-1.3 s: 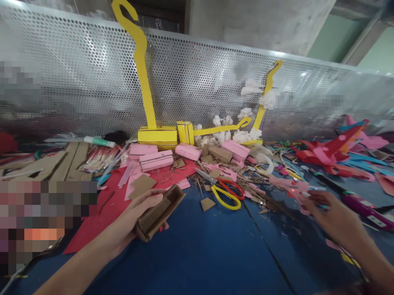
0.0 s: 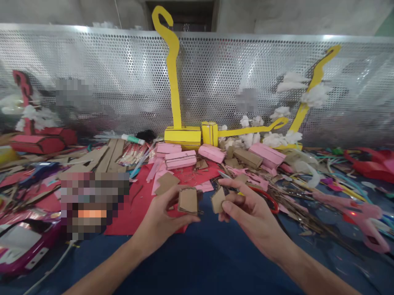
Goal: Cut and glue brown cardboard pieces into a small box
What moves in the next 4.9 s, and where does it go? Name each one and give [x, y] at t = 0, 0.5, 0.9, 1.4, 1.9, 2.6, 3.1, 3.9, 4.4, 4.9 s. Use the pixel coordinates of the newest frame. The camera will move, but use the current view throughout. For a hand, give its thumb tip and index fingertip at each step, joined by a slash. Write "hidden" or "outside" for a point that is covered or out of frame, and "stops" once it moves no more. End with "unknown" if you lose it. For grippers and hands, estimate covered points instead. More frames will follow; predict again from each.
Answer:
open brown cardboard box: [189, 201] [197, 209] [198, 212] [200, 213] [200, 213] [200, 212] [198, 203] [201, 240] [205, 245] [207, 245]
small brown cardboard square: [219, 201] [216, 206] [215, 209] [215, 211] [215, 212] [214, 210] [213, 202] [212, 205] hidden hidden
left hand: [201, 216]/[195, 193] [198, 215]/[198, 192] [189, 215]/[200, 193] [188, 216]/[201, 194] [192, 217]/[202, 196] [195, 218]/[201, 195] [200, 216]/[199, 191] [210, 225]/[213, 209] [220, 250]/[216, 218] [223, 258]/[221, 214]
right hand: [224, 201]/[220, 188] [222, 203]/[227, 216] [220, 205]/[226, 220] [218, 208]/[223, 222] [216, 209]/[222, 222] [217, 208]/[226, 224] [222, 202]/[227, 219] [219, 206]/[218, 202] [226, 212]/[225, 218] [228, 213]/[220, 216]

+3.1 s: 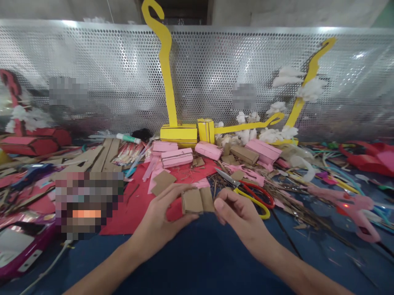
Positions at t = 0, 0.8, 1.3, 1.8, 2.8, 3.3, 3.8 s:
open brown cardboard box: [193, 201] [196, 237] [200, 242] [201, 242] [192, 216] [192, 217] [155, 176]
small brown cardboard square: [207, 199] [206, 202] hidden hidden [208, 224] [208, 224] hidden
left hand: [195, 214]/[193, 188] [204, 222]/[208, 206] [214, 247]/[212, 215] [216, 255]/[216, 210] [196, 230]/[192, 201] [194, 231]/[194, 200] [149, 166]/[158, 165]
right hand: [216, 199]/[221, 215] [214, 203]/[212, 199] [221, 208]/[220, 215] [223, 210]/[214, 213] [210, 214]/[224, 237] [210, 215]/[228, 240] [230, 183]/[227, 193]

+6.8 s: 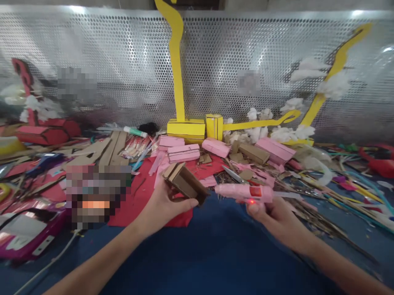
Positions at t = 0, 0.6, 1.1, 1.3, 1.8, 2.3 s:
open brown cardboard box: [185, 184] [182, 196] stops
pink hot glue gun: [247, 193] [244, 214] stops
left hand: [197, 200]/[181, 171] [204, 212]/[186, 182] stops
right hand: [247, 206]/[244, 211] [245, 223]/[244, 219] [242, 220]/[246, 223] [244, 221]/[247, 224] [245, 222]/[240, 213] [244, 220]/[249, 226]

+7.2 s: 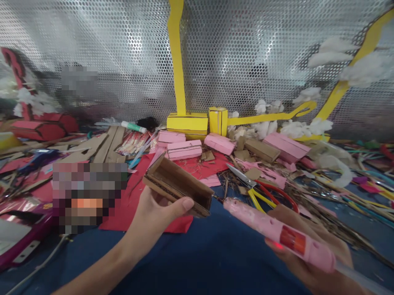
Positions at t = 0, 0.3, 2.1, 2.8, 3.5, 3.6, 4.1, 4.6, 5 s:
open brown cardboard box: [179, 187] [180, 187] [176, 175] [154, 159] [160, 162] [163, 164] [186, 196] [185, 198] [185, 190]
pink hot glue gun: [281, 234] [272, 235] outside outside stops
small brown cardboard square: hidden hidden hidden [165, 202] [162, 237] [157, 251] [204, 195] [198, 201] [201, 193]
left hand: [193, 197]/[181, 180] [194, 199]/[185, 184] [184, 183]/[181, 177] [160, 164]/[154, 149] [164, 170]/[159, 160] [161, 165]/[162, 161] [181, 180]/[192, 183] [181, 183]/[192, 184] [176, 177]/[187, 179]
right hand: [273, 236]/[268, 223] [269, 241]/[260, 228] outside [175, 222]/[170, 215] [172, 237]/[166, 231] [175, 245]/[168, 247] [215, 194]/[216, 193] [207, 202]/[212, 203] [209, 194]/[214, 197]

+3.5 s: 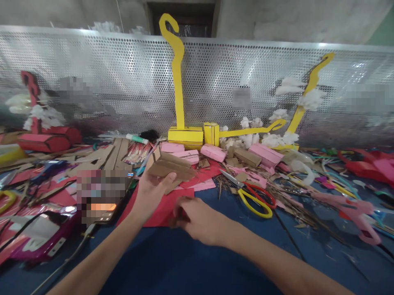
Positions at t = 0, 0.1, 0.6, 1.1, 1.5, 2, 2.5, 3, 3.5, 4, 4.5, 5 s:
open brown cardboard box: [171, 167] [173, 169] [190, 195] [189, 196] [189, 189] [189, 182] [190, 186] [191, 188] [192, 189] stops
small brown cardboard square: [174, 225] [174, 230] [205, 188] [202, 192] [203, 188] [208, 182] [208, 182] [206, 187] stops
left hand: [175, 173]/[169, 166] [172, 170]/[171, 168] [186, 182]/[194, 185] [186, 184]/[194, 186] [183, 179]/[190, 181] [193, 191]/[190, 173] [192, 193]/[191, 177] [192, 195]/[193, 179] [192, 197]/[194, 179] [192, 199]/[193, 179] [189, 201]/[193, 179] [188, 200]/[193, 178]
right hand: [180, 226]/[176, 222] [185, 229]/[181, 229] [213, 187]/[214, 188] [208, 193]/[210, 195] [208, 189]/[212, 192] [212, 182]/[216, 186] [214, 183]/[212, 182] [208, 186]/[212, 190] [207, 188]/[213, 192] stops

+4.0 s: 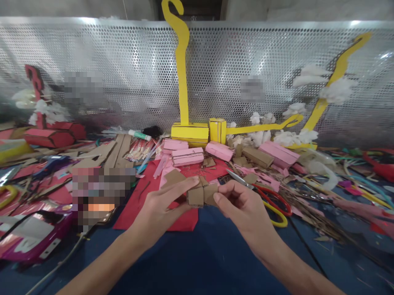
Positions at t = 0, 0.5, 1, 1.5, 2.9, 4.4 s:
open brown cardboard box: [196, 194] [197, 195] [196, 194] [197, 197] [196, 201] [195, 203]
small brown cardboard square: [211, 194] [211, 195] [210, 195] [211, 196] [210, 200] [209, 203]
left hand: [195, 203]/[196, 180] [191, 206]/[197, 181] [190, 204]/[196, 180] [192, 206]/[198, 182] [202, 212]/[201, 188] [205, 217]/[202, 188]
right hand: [214, 194]/[219, 199] [215, 195]/[220, 200] [215, 193]/[219, 200] [214, 195]/[219, 201] [215, 198]/[223, 215] [223, 193]/[224, 210]

